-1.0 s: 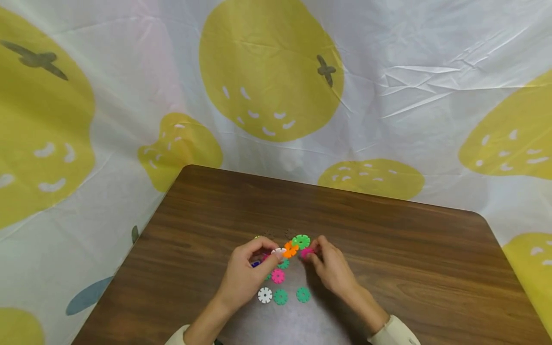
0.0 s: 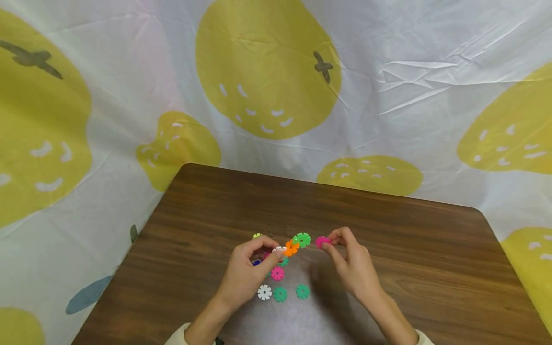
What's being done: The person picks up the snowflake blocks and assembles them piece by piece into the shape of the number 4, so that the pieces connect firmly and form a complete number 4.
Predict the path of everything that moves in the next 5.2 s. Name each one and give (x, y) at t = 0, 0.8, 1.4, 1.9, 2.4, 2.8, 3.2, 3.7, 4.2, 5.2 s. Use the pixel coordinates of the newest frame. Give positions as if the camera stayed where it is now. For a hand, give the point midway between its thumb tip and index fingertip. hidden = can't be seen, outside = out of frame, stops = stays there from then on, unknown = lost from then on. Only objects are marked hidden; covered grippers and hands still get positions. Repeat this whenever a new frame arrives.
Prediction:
pink snowflake block: (323, 241) (329, 236) (328, 236) (325, 237) (322, 238) (320, 236) (319, 238) (316, 238) (314, 227) (311, 223)
right hand: (326, 240) (332, 230) (329, 230) (325, 231) (322, 232) (320, 231) (321, 231) (318, 232) (333, 222) (327, 244)

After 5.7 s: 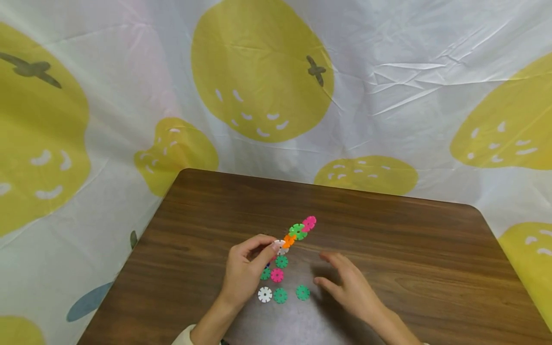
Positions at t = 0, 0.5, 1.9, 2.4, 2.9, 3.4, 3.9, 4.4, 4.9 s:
multicolored snowflake block chain: (288, 241) (288, 241) (285, 241) (283, 242) (285, 247) (289, 253) stops
pink snowflake block: (309, 223) (309, 224) (305, 223) (301, 224) (306, 230) (311, 238) (314, 241) stops
green snowflake block: (303, 292) (303, 292) (308, 278) (315, 261) (323, 250) (335, 236) (335, 232) (328, 235) (324, 236)
left hand: (283, 241) (282, 241) (281, 241) (280, 242) (283, 247) (285, 253) stops
right hand: (318, 262) (311, 275) (310, 273) (318, 257) (325, 248) (338, 235) (340, 231) (332, 233) (329, 235)

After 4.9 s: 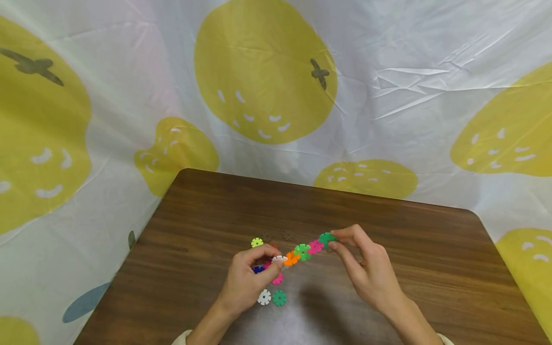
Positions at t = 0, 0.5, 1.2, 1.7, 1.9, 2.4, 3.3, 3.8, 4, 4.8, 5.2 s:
multicolored snowflake block chain: (291, 259) (292, 258) (290, 257) (288, 257) (288, 249) (276, 237) (256, 237) (253, 237) (254, 238) stops
pink snowflake block: (316, 247) (315, 247) (316, 254) (314, 256) (315, 252) (299, 248) (276, 249) (273, 248) (274, 250) stops
green snowflake block: (327, 240) (327, 241) (325, 250) (325, 254) (326, 253) (309, 249) (287, 252) (285, 250) (285, 252) stops
left hand: (287, 257) (287, 257) (284, 253) (274, 237) (248, 223) (285, 249) stops
right hand: (331, 238) (329, 236) (328, 248) (329, 251) (330, 249) (314, 248) (307, 252) (301, 274) (297, 280) (282, 287) (287, 288)

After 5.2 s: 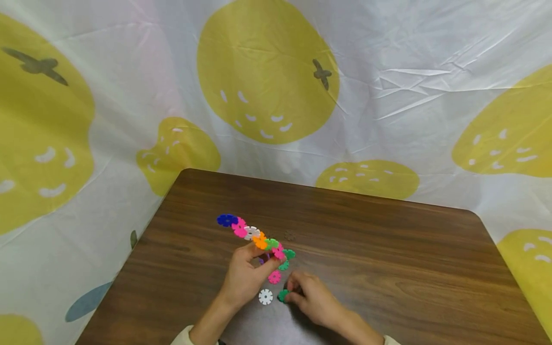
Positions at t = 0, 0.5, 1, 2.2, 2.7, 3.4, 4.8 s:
multicolored snowflake block chain: (260, 240) (261, 241) (264, 241) (282, 247) (284, 248) (279, 244) (267, 241)
pink snowflake block: (279, 252) (280, 253) (283, 253) (296, 257) (297, 255) (292, 253) (282, 249)
green snowflake block: (289, 254) (290, 254) (292, 254) (304, 257) (303, 255) hidden (288, 249)
green snowflake block: (283, 296) (303, 274) (330, 250) (311, 245) (306, 245) (301, 243) (291, 242)
left hand: (286, 253) (288, 253) (291, 253) (301, 255) (301, 252) (298, 249) (289, 247)
right hand: (288, 288) (309, 269) (332, 249) (311, 242) (308, 241) (302, 241) (304, 270)

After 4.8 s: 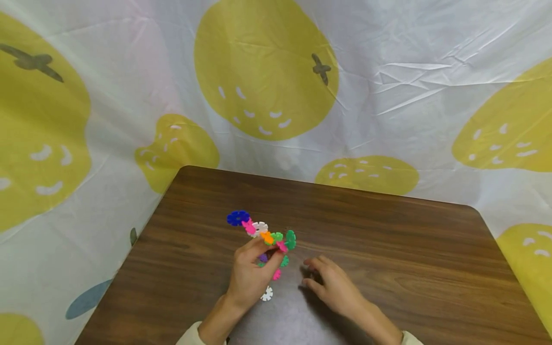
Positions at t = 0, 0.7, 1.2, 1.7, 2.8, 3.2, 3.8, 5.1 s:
green snowflake block: (291, 239) (292, 240) (292, 241) (292, 241) (293, 244) (295, 246) (299, 247) (300, 248)
green snowflake block: (285, 261) (285, 261) (285, 261) (288, 264) (322, 242) (331, 236) (327, 229) (303, 239)
right hand: (304, 266) (290, 258) (284, 256) (289, 255) (323, 239) (332, 233) (328, 226) (309, 236)

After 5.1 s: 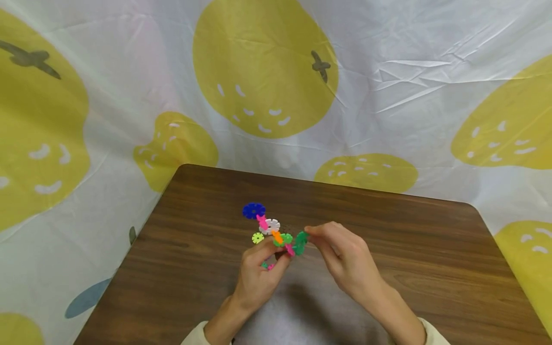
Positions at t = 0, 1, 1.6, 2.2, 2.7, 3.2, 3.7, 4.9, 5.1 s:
multicolored snowflake block chain: (277, 237) (265, 236) (261, 235) (263, 235) (263, 235) (262, 235) (261, 235) (263, 237) (265, 237)
pink snowflake block: (289, 249) (280, 246) (276, 245) (277, 245) stops
green snowflake block: (296, 249) (286, 245) stops
green snowflake block: (299, 245) (290, 241) (287, 240) (288, 240) (289, 242) (287, 241) (286, 241) (288, 242) (291, 244)
green snowflake block: (303, 237) (297, 233) (293, 231) (295, 232) stops
pink snowflake block: (276, 272) (276, 272) (276, 272) (276, 272) (276, 272) (276, 272) (279, 272) (324, 242) (328, 238)
left hand: (295, 246) (287, 244) stops
right hand: (309, 234) (321, 241) (305, 267) (291, 267) (282, 263) (279, 265) (288, 266) (327, 239) (331, 236)

